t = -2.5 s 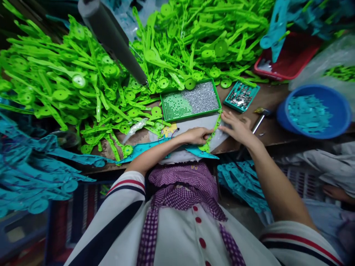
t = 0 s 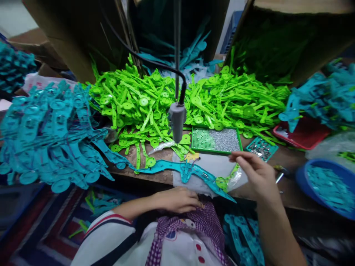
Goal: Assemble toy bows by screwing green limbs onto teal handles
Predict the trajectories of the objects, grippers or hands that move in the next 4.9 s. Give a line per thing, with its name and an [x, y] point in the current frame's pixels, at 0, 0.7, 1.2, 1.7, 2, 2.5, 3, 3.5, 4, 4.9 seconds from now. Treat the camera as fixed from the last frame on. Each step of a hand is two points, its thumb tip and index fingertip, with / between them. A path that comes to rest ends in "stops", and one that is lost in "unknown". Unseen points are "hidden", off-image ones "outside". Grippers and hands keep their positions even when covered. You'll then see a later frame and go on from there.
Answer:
green bow limb cover: hidden hidden hidden [246, 151] [240, 167] [262, 184] [243, 172] [237, 169] [237, 169] [232, 174]
left hand: [198, 210]/[205, 209] [206, 185]/[209, 183] [216, 156]/[217, 153] [188, 185]/[190, 183] [209, 158]/[209, 155] [230, 183]/[238, 172] [233, 183]/[237, 173] [235, 180]/[233, 174] [235, 181]/[235, 175] [229, 182]/[232, 171]
right hand: [235, 156]/[228, 151] [224, 125]/[229, 121] [205, 113]/[207, 111] [239, 150]/[244, 151] [232, 167]/[236, 169] [246, 178]/[247, 177] [259, 158]/[268, 154] [247, 156]/[245, 153] [244, 158]/[243, 155] [243, 161]/[243, 153]

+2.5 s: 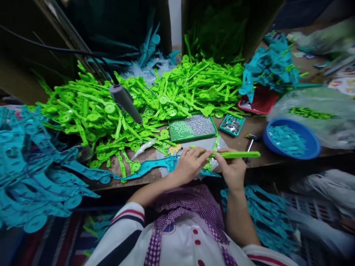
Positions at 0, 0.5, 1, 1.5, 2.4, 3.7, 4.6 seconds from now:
grey electric screwdriver: [125, 103] [125, 103] [125, 103] [125, 103] [125, 103] [125, 103] [176, 109]
green bow limb cover: [230, 155] [217, 150] [216, 150] [216, 149] [214, 155] [213, 150] [217, 146]
left hand: [207, 163]/[211, 151] [211, 162]/[212, 153] [216, 159]/[214, 155] [216, 160]/[215, 155] [211, 163]/[212, 152] [215, 166]/[215, 155] [213, 162]/[213, 155]
right hand: [217, 155]/[219, 153] [226, 134]/[234, 129] [221, 136]/[220, 133] [219, 138]/[219, 135] [219, 140]/[218, 134] [213, 140]/[212, 134] [163, 118]/[167, 114]

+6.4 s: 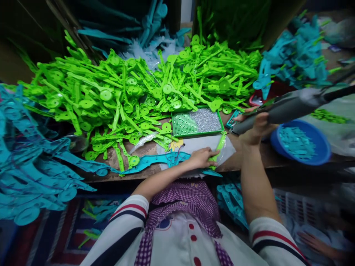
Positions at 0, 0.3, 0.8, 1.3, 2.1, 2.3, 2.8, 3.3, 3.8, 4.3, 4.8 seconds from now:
grey electric screwdriver: [277, 111] [267, 111] [260, 111] [240, 109] [209, 106] [208, 106] [269, 137] [265, 141] [269, 139] [271, 140] [272, 138]
green bow limb cover: [219, 149] [220, 147] [220, 149] [219, 147] [215, 159] [214, 159] [217, 149] stops
left hand: [218, 164]/[220, 151] [218, 165]/[220, 152] [218, 165]/[219, 152] [219, 165]/[219, 153] [219, 164]/[216, 157] [219, 164]/[216, 157] [217, 165]/[216, 153] [216, 163]/[216, 154] [217, 163]/[215, 148] [216, 154]/[216, 152] [217, 156]/[219, 151]
right hand: [259, 109]/[244, 111] [252, 108]/[244, 113] [248, 108]/[242, 114] unknown

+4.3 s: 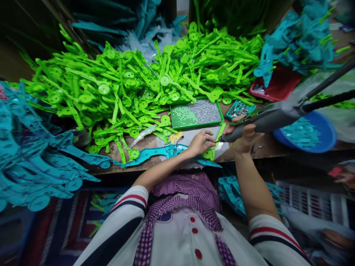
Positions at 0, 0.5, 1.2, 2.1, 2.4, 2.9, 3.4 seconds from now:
grey electric screwdriver: [263, 121] [264, 118] [250, 124] [220, 87] [203, 85] [207, 89] [208, 91]
green bow limb cover: [215, 143] [216, 142] [215, 143] [216, 146] [210, 153] stops
left hand: [214, 144]/[215, 143] [216, 147]/[217, 142] [208, 151]/[208, 149] [208, 152]/[207, 149] [210, 152]/[208, 149] stops
right hand: [252, 126]/[233, 121] [252, 122]/[236, 120] [239, 121]/[232, 123] [199, 101]/[204, 91] [192, 93]/[193, 94] [198, 95]/[196, 95] [198, 94]/[196, 95]

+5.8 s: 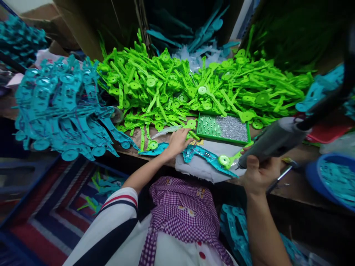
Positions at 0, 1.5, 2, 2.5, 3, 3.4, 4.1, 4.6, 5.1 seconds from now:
grey electric screwdriver: [271, 143] [183, 91] stops
green bow limb cover: [233, 158] [233, 158] [233, 158] [248, 170] [255, 174] stops
teal bow handle: [189, 152] [189, 152] [183, 148] [202, 157] stops
green bow limb half: [149, 140] [149, 140] [149, 139] [159, 143] [162, 146] [164, 149] stops
translucent white plastic strip: [166, 131] [166, 131] [166, 131] [166, 131] [166, 131] [181, 136] [185, 124] [186, 113] [177, 114]
left hand: [193, 139]/[194, 132] [187, 173]/[191, 173] [156, 158]/[155, 149] [167, 160]/[168, 158] [171, 161]/[171, 156] [170, 137]/[176, 134] [178, 131]/[184, 127] [182, 116]/[185, 99] [173, 139]/[173, 125]
right hand: [248, 156]/[253, 150] [209, 167]/[204, 168] [177, 154]/[177, 156] [194, 160]/[192, 160] [200, 164]/[198, 163] stops

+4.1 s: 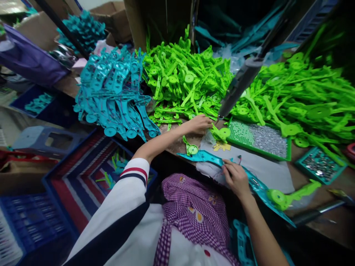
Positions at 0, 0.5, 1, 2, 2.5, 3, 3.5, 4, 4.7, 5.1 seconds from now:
teal bow handle: [229, 164] [228, 164] [229, 164] [222, 164] [201, 162] stops
translucent white plastic strip: [213, 124] [217, 113] [206, 113] stops
left hand: [204, 130]/[211, 127] [211, 115]/[219, 98] [199, 137]/[200, 123] [192, 153]/[194, 153] [179, 167]/[177, 167] [182, 138]/[183, 136] [188, 145]/[190, 142] [189, 145]/[190, 142] [189, 146]/[191, 142] [178, 129]/[182, 126]
right hand: [223, 167]/[221, 166] [222, 168]/[220, 167] [222, 168]/[221, 167] [195, 159]/[198, 145] [175, 163]/[177, 165] [181, 130]/[185, 131] stops

